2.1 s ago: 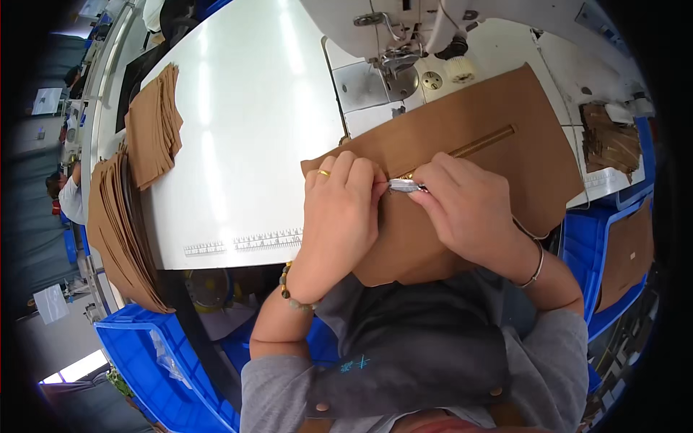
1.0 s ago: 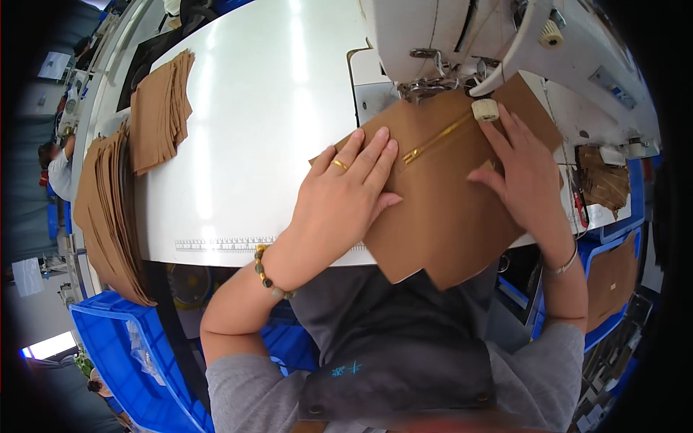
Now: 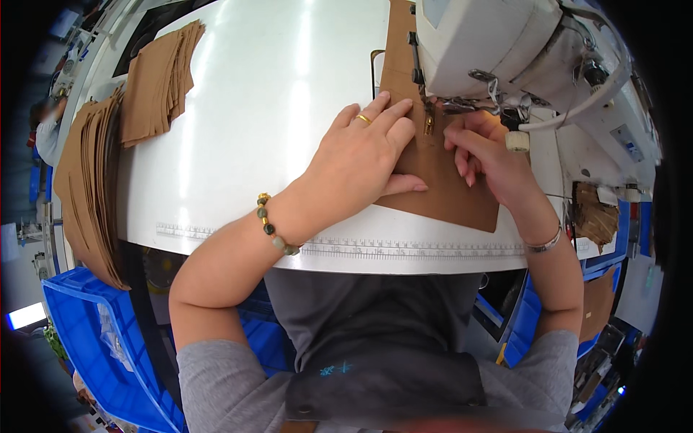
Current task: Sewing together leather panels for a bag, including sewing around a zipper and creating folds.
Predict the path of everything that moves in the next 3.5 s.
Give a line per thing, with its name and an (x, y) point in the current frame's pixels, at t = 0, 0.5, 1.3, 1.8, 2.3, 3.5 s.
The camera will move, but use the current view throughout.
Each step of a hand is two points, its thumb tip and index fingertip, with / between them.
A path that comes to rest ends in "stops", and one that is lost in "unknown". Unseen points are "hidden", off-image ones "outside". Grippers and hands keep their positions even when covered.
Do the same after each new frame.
brown leather panel with zipper: (444, 124) (449, 133) (446, 125) (435, 125) (450, 116) (454, 111)
left hand: (416, 181)/(399, 139) (412, 182)/(399, 132) (424, 172)/(409, 114) (432, 157)/(409, 93) (439, 149)/(412, 85) (440, 151)/(417, 87)
right hand: (449, 130)/(449, 135) (434, 112)/(434, 115) (440, 175)/(446, 127) (446, 166)/(449, 120) unknown

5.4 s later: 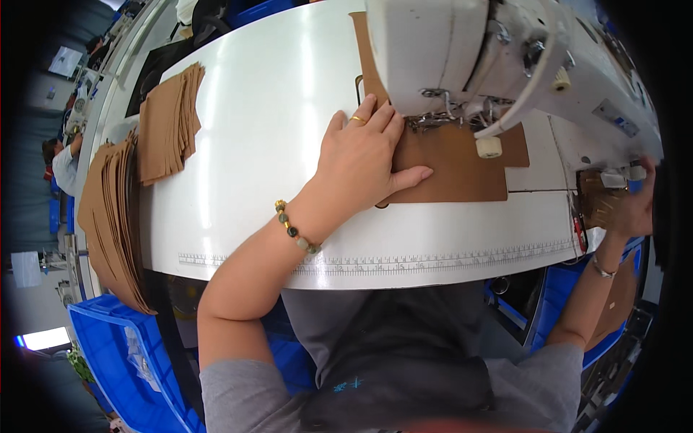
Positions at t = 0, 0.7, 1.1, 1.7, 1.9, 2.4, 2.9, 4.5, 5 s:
brown leather panel with zipper: (439, 139) (419, 151) (417, 150) (420, 148) (434, 151) (467, 175) (460, 184) (462, 186) (450, 247)
left hand: (422, 175)/(394, 116) (422, 173)/(390, 123) (419, 172)/(389, 120) (424, 171)/(383, 131) (421, 167)/(386, 121) (409, 200)/(405, 146) (415, 215)/(410, 151) (405, 237)/(401, 174) (377, 300)/(389, 245)
right hand: (650, 165)/(649, 147) (433, 181)/(437, 149) (432, 181)/(436, 149) (435, 180)/(436, 147) (454, 141)/(460, 116) (438, 229)/(440, 195) (439, 201)/(439, 147) unknown

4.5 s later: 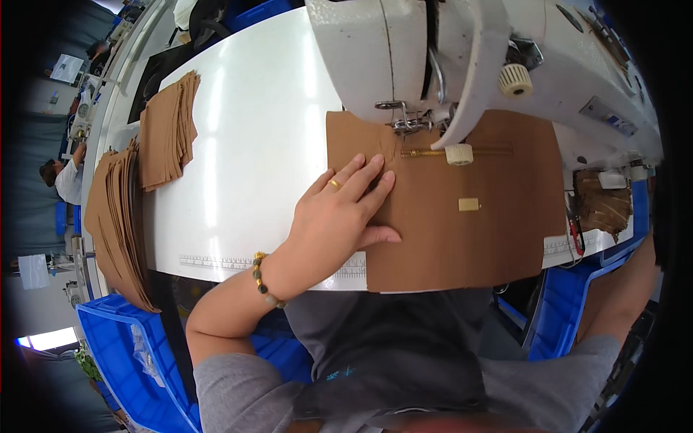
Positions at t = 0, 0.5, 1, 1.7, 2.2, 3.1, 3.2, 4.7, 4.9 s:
brown leather panel with zipper: (449, 189) (439, 249) (433, 265) (435, 267) (439, 265) (435, 265) (436, 265) (610, 311) (607, 312)
red and black thread snips: (575, 231) (575, 231) (575, 231) (577, 228) (577, 244) hidden hidden (588, 263) (588, 263)
left hand: (391, 240)/(387, 177) (365, 301)/(376, 248) (364, 320)/(368, 283) (339, 252)/(331, 232) (358, 244)/(323, 202) (361, 244)/(327, 202) (361, 244)/(327, 202) (364, 272)/(361, 261) unknown

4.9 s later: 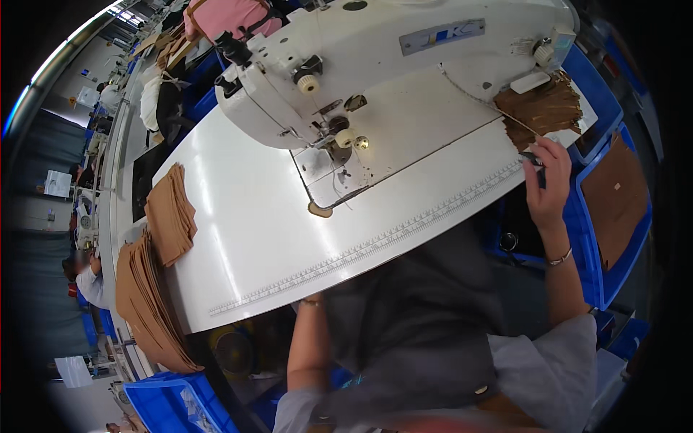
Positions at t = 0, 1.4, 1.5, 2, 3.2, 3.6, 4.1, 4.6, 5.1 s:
right hand: (530, 162)/(536, 147) (479, 160)/(478, 143) stops

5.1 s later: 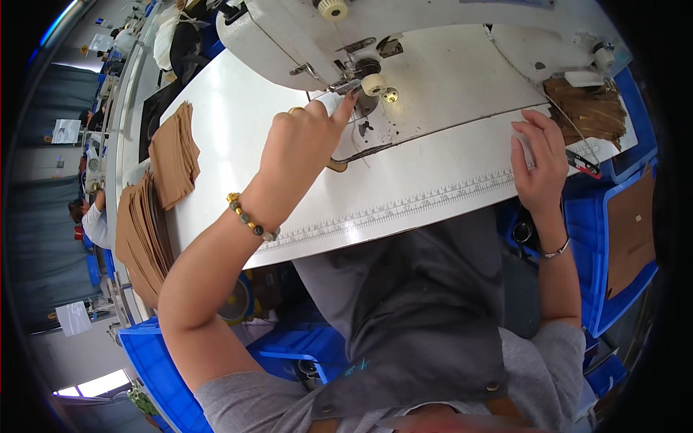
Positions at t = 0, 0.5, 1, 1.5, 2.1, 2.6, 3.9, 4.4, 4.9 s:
white tissue: hidden hidden hidden hidden hidden hidden (370, 128) (352, 100) (358, 95)
left hand: (309, 126)/(343, 94) (345, 133)/(332, 95) (348, 133)/(343, 102) (349, 148)/(361, 128) (368, 205)/(372, 170) (377, 201)/(378, 163) (360, 128)/(355, 125) (350, 105)/(342, 100) (347, 90)/(336, 90)
right hand: (519, 139)/(520, 125) (518, 140)/(520, 126) (520, 141)/(520, 126) (519, 141)/(520, 126) (591, 91)/(596, 96) (608, 100)/(609, 101) (383, 101)/(387, 114) (371, 94)/(372, 83) (375, 85)/(371, 78)

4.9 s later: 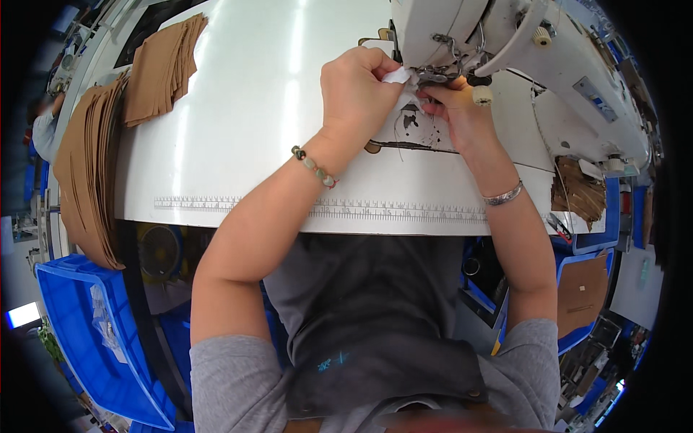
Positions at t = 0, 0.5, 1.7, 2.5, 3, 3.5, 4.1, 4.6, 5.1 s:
white tissue: (405, 87) (405, 94) (402, 93) (407, 130) (427, 164) (598, 185) (584, 173) stops
left hand: (400, 77)/(389, 71) (397, 84)/(386, 81) (405, 80)/(389, 80) (403, 120)/(397, 121) (420, 154)/(389, 153) (412, 139)/(386, 111) (374, 100)/(367, 99) (372, 94)/(364, 95) (374, 95)/(378, 90)
right hand: (424, 86)/(421, 78) (415, 85)/(414, 82) (420, 87)/(418, 88) (409, 128)/(412, 118) (438, 169)/(442, 158) (599, 191)/(595, 188) (590, 181)/(588, 177) (608, 183)/(596, 171) (608, 203)/(605, 192)

